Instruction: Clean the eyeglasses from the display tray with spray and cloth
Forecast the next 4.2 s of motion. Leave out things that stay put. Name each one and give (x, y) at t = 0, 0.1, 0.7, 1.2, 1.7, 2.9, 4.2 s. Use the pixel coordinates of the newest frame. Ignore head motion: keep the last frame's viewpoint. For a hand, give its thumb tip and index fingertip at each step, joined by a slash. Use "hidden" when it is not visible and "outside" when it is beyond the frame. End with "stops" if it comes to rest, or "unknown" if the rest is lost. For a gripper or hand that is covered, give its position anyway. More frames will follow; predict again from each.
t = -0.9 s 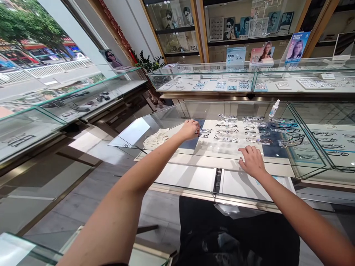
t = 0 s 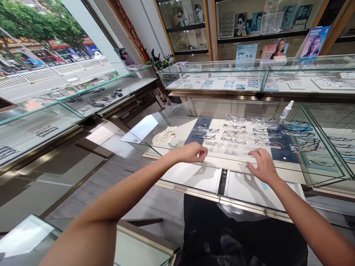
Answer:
thin dark-framed eyeglasses: (202, 125) (202, 125) (202, 125) (202, 125) (201, 126) hidden (210, 128)
left hand: (201, 158)/(200, 159) (200, 167)/(199, 168) (202, 150)/(200, 148) (197, 138)/(200, 134) (198, 135)/(200, 135) unknown
right hand: (249, 160)/(247, 155) (251, 159)/(250, 154) (257, 159)/(256, 157) (260, 166)/(259, 164) (262, 170)/(262, 167) (255, 163)/(254, 161) (257, 154)/(256, 156)

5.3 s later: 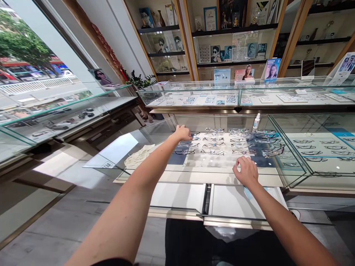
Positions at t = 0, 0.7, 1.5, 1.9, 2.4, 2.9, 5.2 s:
thin round metal eyeglasses: (273, 151) (273, 151) (273, 151) (270, 153) (269, 152) (280, 151) (215, 166)
left hand: (192, 139)/(189, 137) (191, 136)/(191, 134) (207, 154)/(207, 157) stops
right hand: (236, 165)/(237, 166) (236, 164)/(236, 166) (272, 139)/(270, 145) (279, 150)/(275, 152) (275, 152)/(271, 156) (285, 145)/(277, 148) (221, 172)/(214, 168)

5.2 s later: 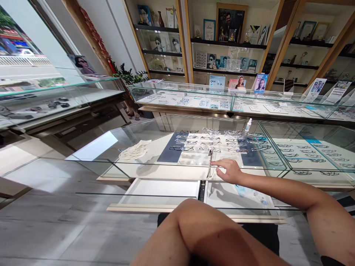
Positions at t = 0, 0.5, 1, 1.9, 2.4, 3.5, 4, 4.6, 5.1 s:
thin round metal eyeglasses: (210, 163) (213, 154) (211, 149) (217, 156) (216, 156) (218, 151) (223, 142) (269, 140) (262, 140)
right hand: (215, 168)/(209, 165) (219, 160)/(212, 156) (216, 153)/(210, 151) (220, 159)/(216, 158) (218, 155)/(219, 158) (226, 150)/(228, 153) (230, 148)/(230, 149) (270, 134)/(269, 137) (260, 139)/(257, 140)

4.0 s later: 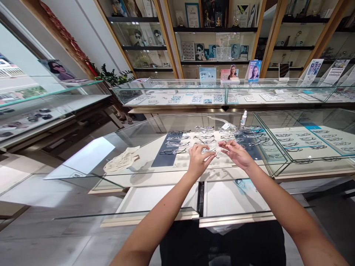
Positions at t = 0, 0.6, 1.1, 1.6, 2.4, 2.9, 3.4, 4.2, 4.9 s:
small white spray bottle: (243, 119) (243, 119) (241, 118) (225, 117) (205, 151) (203, 153) (210, 154) (211, 152) (145, 140)
thin round metal eyeglasses: (219, 140) (267, 132) (261, 133) (253, 136) (233, 147) (223, 156) (222, 158) (228, 152) (228, 154)
left hand: (214, 153)/(214, 153) (230, 124)/(231, 120) (245, 119)/(240, 117) (224, 112)/(225, 115) (205, 141)/(208, 147) (197, 137)/(205, 156) (212, 145)/(212, 158) (214, 147)/(212, 155) (154, 141)/(152, 139)
right hand: (227, 146)/(226, 147) (269, 126)/(268, 129) (258, 132)/(255, 133) (252, 134)/(250, 134) (232, 145)/(232, 148) (220, 154)/(222, 158) (218, 156)/(221, 159) (226, 148)/(228, 152) (228, 149)/(230, 152)

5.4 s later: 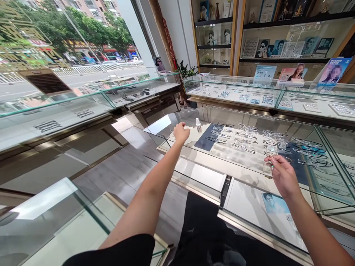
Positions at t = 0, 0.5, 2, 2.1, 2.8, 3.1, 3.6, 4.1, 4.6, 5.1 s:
cream cleaning cloth: (176, 134) (177, 129) (268, 172) (266, 173) (259, 179) (253, 176) (263, 170) (262, 172) (262, 173) (266, 169)
left hand: (188, 129)/(186, 124) (178, 126)/(177, 127) (257, 161)/(253, 163) (259, 163)/(254, 164) (262, 169)/(257, 170) (261, 168)/(244, 164) (260, 169)/(256, 170) (262, 170)/(251, 164) (265, 179)/(259, 173) (257, 165)/(255, 165)
right hand: (271, 158)/(271, 161) (270, 159)/(271, 162) (266, 156)/(267, 160) (264, 157)/(265, 161) (262, 159)/(263, 163) (263, 160)/(264, 164) (266, 158)/(265, 163) (261, 160)/(262, 165) (262, 160)/(261, 164) (269, 158)/(267, 163)

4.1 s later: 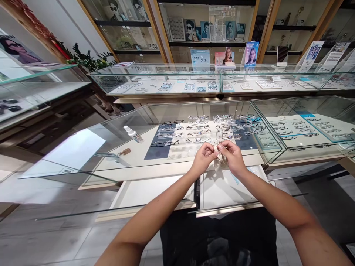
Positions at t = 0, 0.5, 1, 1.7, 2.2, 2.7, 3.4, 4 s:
cream cleaning cloth: (218, 157) (220, 157) (221, 152) (220, 159) (218, 157) (221, 154) (219, 159) (220, 119)
thin round metal eyeglasses: (220, 145) (220, 144) (222, 141) (220, 145) (221, 142) (221, 143) (218, 146) (217, 91)
left hand: (221, 153)/(212, 150) (225, 160)/(221, 156) (216, 151)/(215, 150) (221, 155)/(221, 153) (217, 147)/(215, 151) (221, 151)/(219, 157) (222, 163)/(224, 156) (215, 105)/(220, 106)
right hand: (216, 145)/(220, 148) (217, 145)/(219, 148) (222, 140)/(224, 145) (218, 145)/(220, 148) (220, 143)/(221, 146) (219, 143)/(221, 147) (218, 151)/(220, 153) (215, 91)/(217, 101)

